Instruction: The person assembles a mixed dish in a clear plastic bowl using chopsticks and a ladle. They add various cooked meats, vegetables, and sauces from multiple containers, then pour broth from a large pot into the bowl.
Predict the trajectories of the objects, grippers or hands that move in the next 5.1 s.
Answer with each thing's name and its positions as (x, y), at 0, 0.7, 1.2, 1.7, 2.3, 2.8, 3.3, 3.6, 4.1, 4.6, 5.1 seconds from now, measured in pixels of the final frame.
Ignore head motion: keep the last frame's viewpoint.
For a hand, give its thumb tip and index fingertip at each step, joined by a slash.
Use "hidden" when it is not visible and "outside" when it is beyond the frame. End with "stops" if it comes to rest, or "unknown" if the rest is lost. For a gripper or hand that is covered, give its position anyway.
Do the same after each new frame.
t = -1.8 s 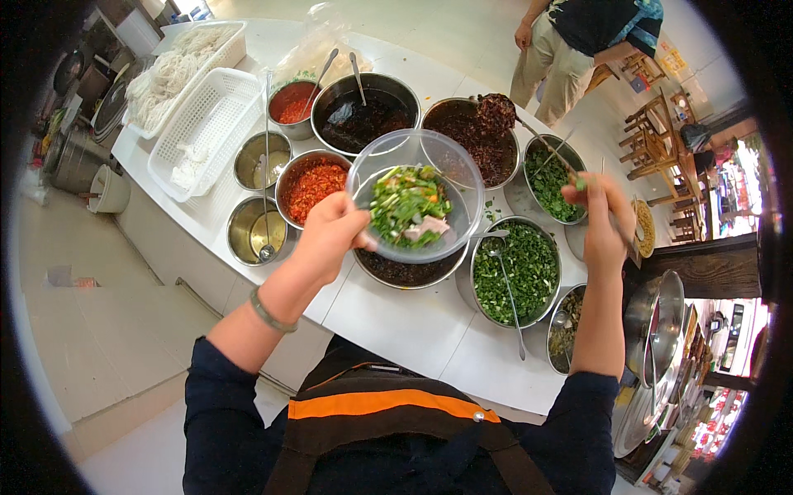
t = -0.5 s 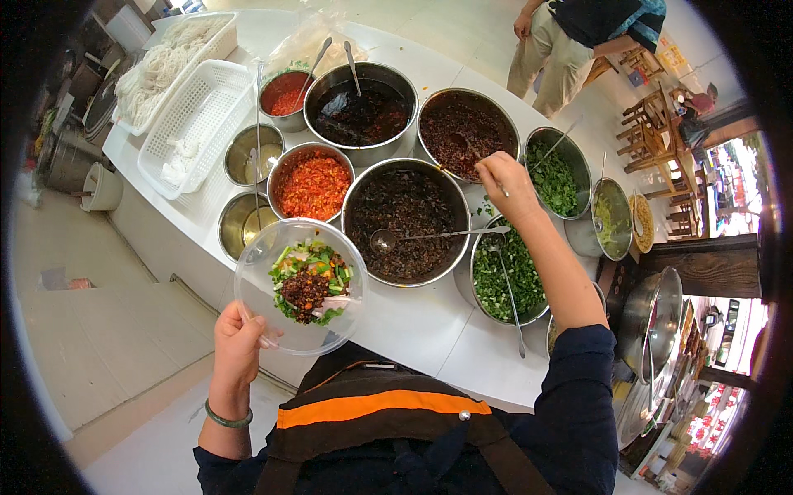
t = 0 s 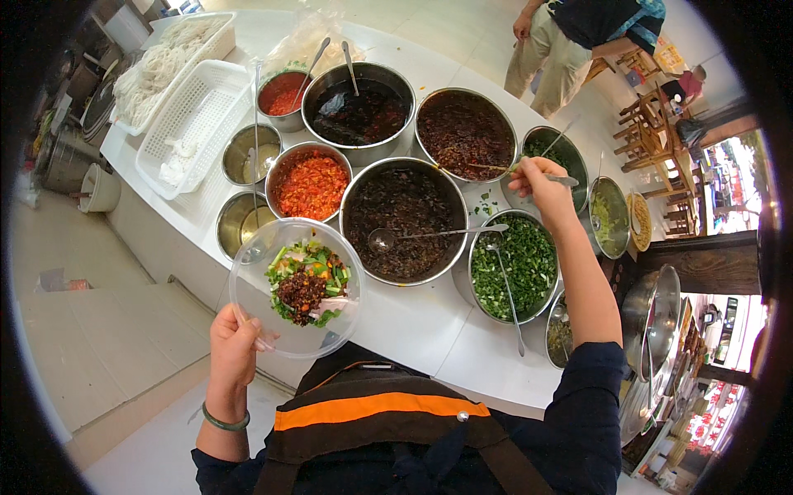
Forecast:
clear plastic bowl: (297, 287) (378, 233) (388, 235) (349, 265) (314, 311) (326, 329) (263, 306) (210, 241) (184, 209) (199, 203) (249, 189)
long metal chili paste spoon: (506, 170) (520, 159) (459, 249) (516, 137) (472, 179) (497, 176) stops
small metal dark sauce ladle: (352, 74) (352, 74) (352, 74) (352, 74) (352, 74) (352, 74) (352, 74) (352, 74) (363, 84) (379, 88) (415, 92)
left hand: (255, 320)/(251, 324) (327, 259)/(313, 269) (339, 257)/(327, 267) (298, 297)/(283, 310) (270, 344)/(265, 347) (291, 355)/(290, 357) (226, 340)/(218, 348) (166, 273)/(167, 266) (142, 229)/(147, 223) (157, 224)/(150, 227) (207, 210)/(193, 215)
right hand: (523, 160)/(514, 171) (561, 163)/(550, 168) (508, 285)/(501, 284) (570, 157)/(555, 156) (482, 185)/(487, 188) (530, 167)/(518, 172) (531, 205)/(531, 184) (372, 93)/(387, 83) (355, 69)/(367, 72) (391, 74)/(395, 78) (452, 60)/(450, 67)

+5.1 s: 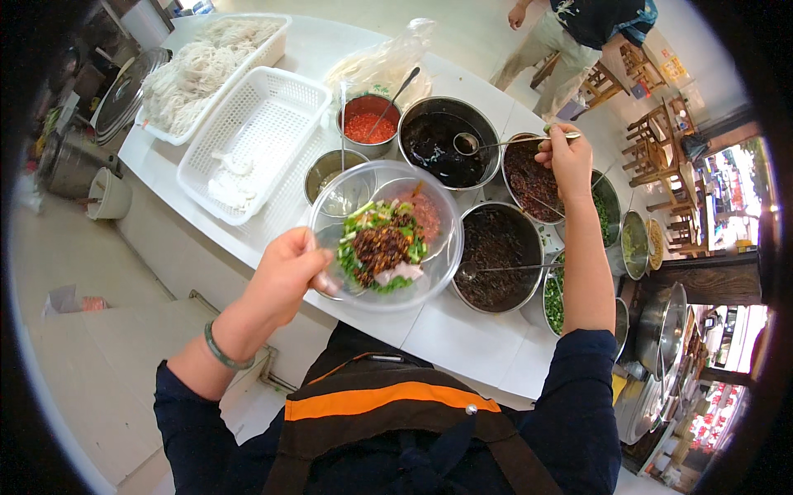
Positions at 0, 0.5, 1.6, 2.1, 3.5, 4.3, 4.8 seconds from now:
clear plastic bowl: (385, 235) (421, 192) (278, 354) (250, 283) (217, 302) (226, 291) (258, 325)
small metal dark sauce ladle: (511, 142) (499, 227) (452, 180) stops
small metal oil ladle: (382, 262) (382, 262) (382, 262) (382, 262) (382, 262) (355, 256) (373, 268)
left hand: (329, 254)/(313, 259) (379, 205)/(368, 208) (235, 374)/(231, 377) (202, 293)/(190, 295) (196, 340)/(194, 346) (207, 321)/(201, 326) (234, 334)/(224, 336)
right hand: (554, 125)/(547, 128) (567, 271)/(555, 271) (521, 217)/(518, 198) (465, 317)/(460, 312) (377, 139)/(380, 132) (401, 269)/(399, 265) (412, 288)/(408, 282)

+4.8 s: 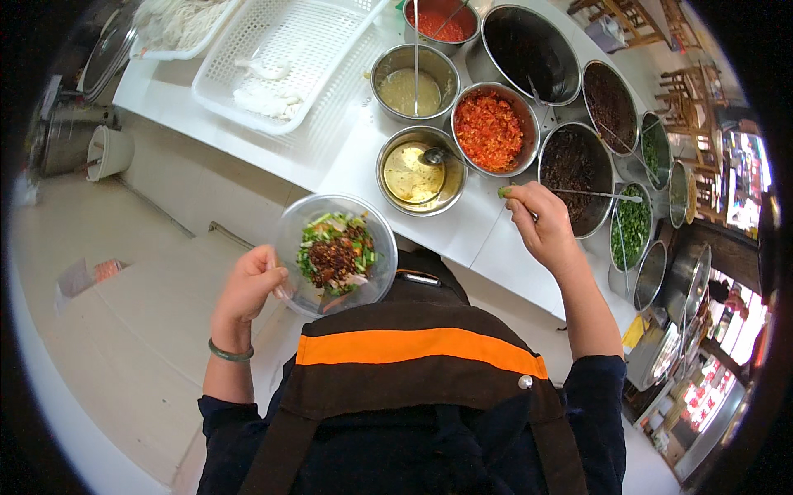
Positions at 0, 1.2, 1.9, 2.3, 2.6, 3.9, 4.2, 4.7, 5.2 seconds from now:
clear plastic bowl: (335, 255) (497, 253) (497, 253) (497, 253) (497, 253) (488, 244) (487, 244) (488, 243) (536, 295)
small metal oil ladle: (477, 177) (478, 181) (465, 182) (461, 186) (468, 177) (532, 281) (540, 230) (457, 184) (457, 184)
left hand: (286, 268)/(273, 273) (386, 182)/(372, 169) (392, 179)/(380, 170) (392, 178)/(380, 168) (386, 174)/(373, 167) (441, 235)/(430, 241) (441, 239)/(430, 244) (437, 238)/(425, 244) (474, 268)/(465, 271)
right hand: (512, 203)/(507, 195) (515, 205)/(512, 196) (504, 195)/(501, 185) (503, 165)/(495, 169) (532, 151)/(518, 156) (567, 314)/(563, 311) (594, 258)/(585, 254) (503, 207)/(512, 179) (545, 340)/(543, 336)

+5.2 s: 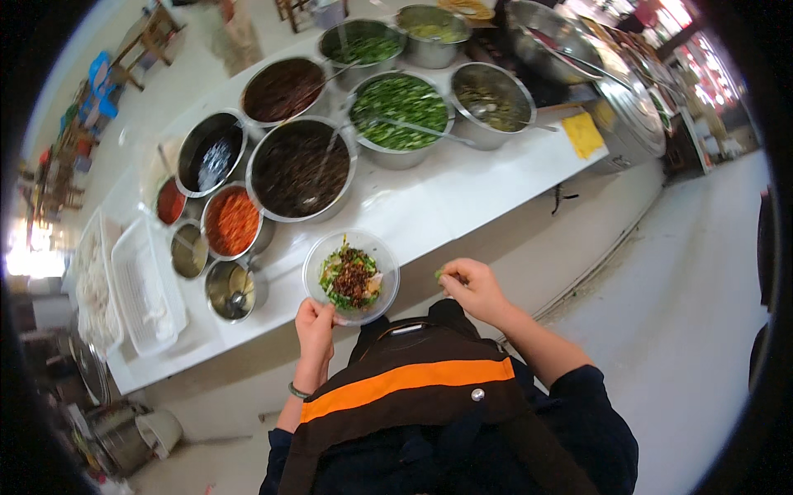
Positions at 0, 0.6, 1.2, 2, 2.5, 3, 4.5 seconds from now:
clear plastic bowl: (351, 277) (566, 186) (557, 145) stops
large long-handled steel ladle: hidden hidden hidden (638, 149) (638, 149) hidden (649, 164)
left hand: (331, 303)/(323, 313) (523, 201)/(521, 204) (523, 166)/(517, 161) (590, 185)/(587, 194) (616, 177)/(612, 184) (609, 178)/(608, 184) (651, 163)/(651, 162)
right hand: (444, 279)/(442, 278) (588, 286)/(593, 269) (626, 225)/(629, 212) (612, 200)/(611, 203) (626, 225)/(625, 226) (617, 164)/(613, 162) (645, 197)/(644, 194)

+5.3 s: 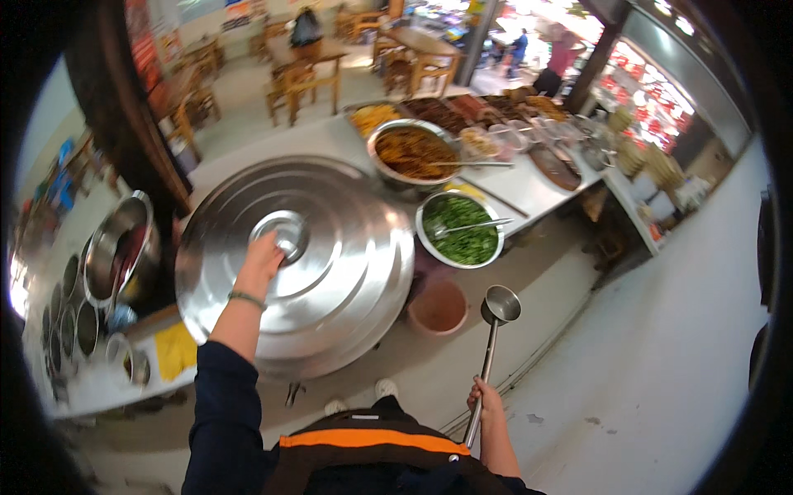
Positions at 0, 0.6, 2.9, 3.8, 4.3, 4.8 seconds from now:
large long-handled steel ladle: (489, 353) (516, 269) (332, 311) (333, 268) (307, 294) (313, 312)
large round steel pot lid: (292, 260) (292, 259) (268, 150) (240, 154) (234, 153) (257, 153)
left hand: (274, 230)/(277, 229) (272, 224)/(278, 222) (141, 31)/(149, 35) (159, 54)/(166, 55) (181, 66)/(184, 67) (190, 66)/(194, 70)
right hand: (477, 379)/(477, 382) (494, 377)/(490, 361) (418, 307)/(407, 295) (369, 285)/(374, 281) (350, 310)/(349, 308) (404, 366)/(394, 342)

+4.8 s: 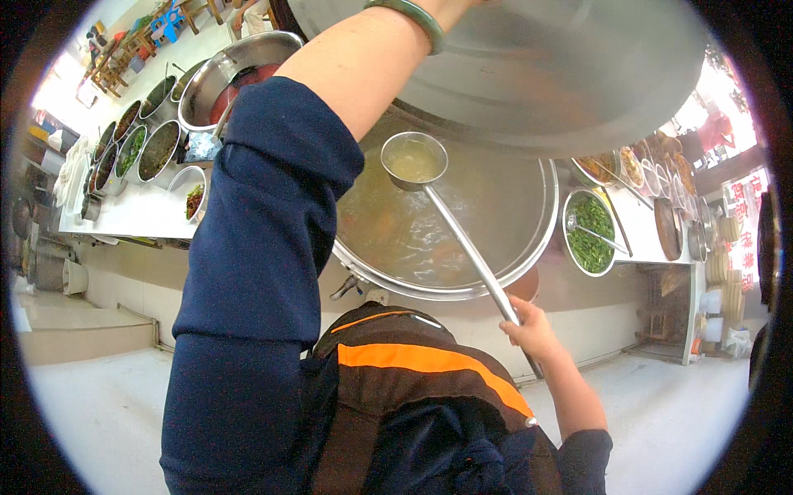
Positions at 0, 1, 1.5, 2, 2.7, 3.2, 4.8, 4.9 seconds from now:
large long-handled steel ladle: (458, 235) (603, 306) (624, 303) (613, 295) (587, 262) (456, 240) (217, 189) (216, 189)
large round steel pot lid: (533, 68) (467, 92) (450, 145) (437, 180) (438, 167) stops
left hand: outside (433, 29)/(437, 23) (432, 99)/(433, 91) (429, 141)/(432, 138) (394, 156)/(390, 147) (205, 270)/(210, 271) (173, 274)/(176, 271) (174, 279)/(177, 277)
right hand: (503, 327)/(504, 300) (584, 417)/(596, 390) (605, 402)/(616, 377) (600, 399)/(608, 373) (607, 386)/(612, 356) (563, 359)/(552, 325) (291, 246)/(292, 211) (290, 244)/(290, 209)

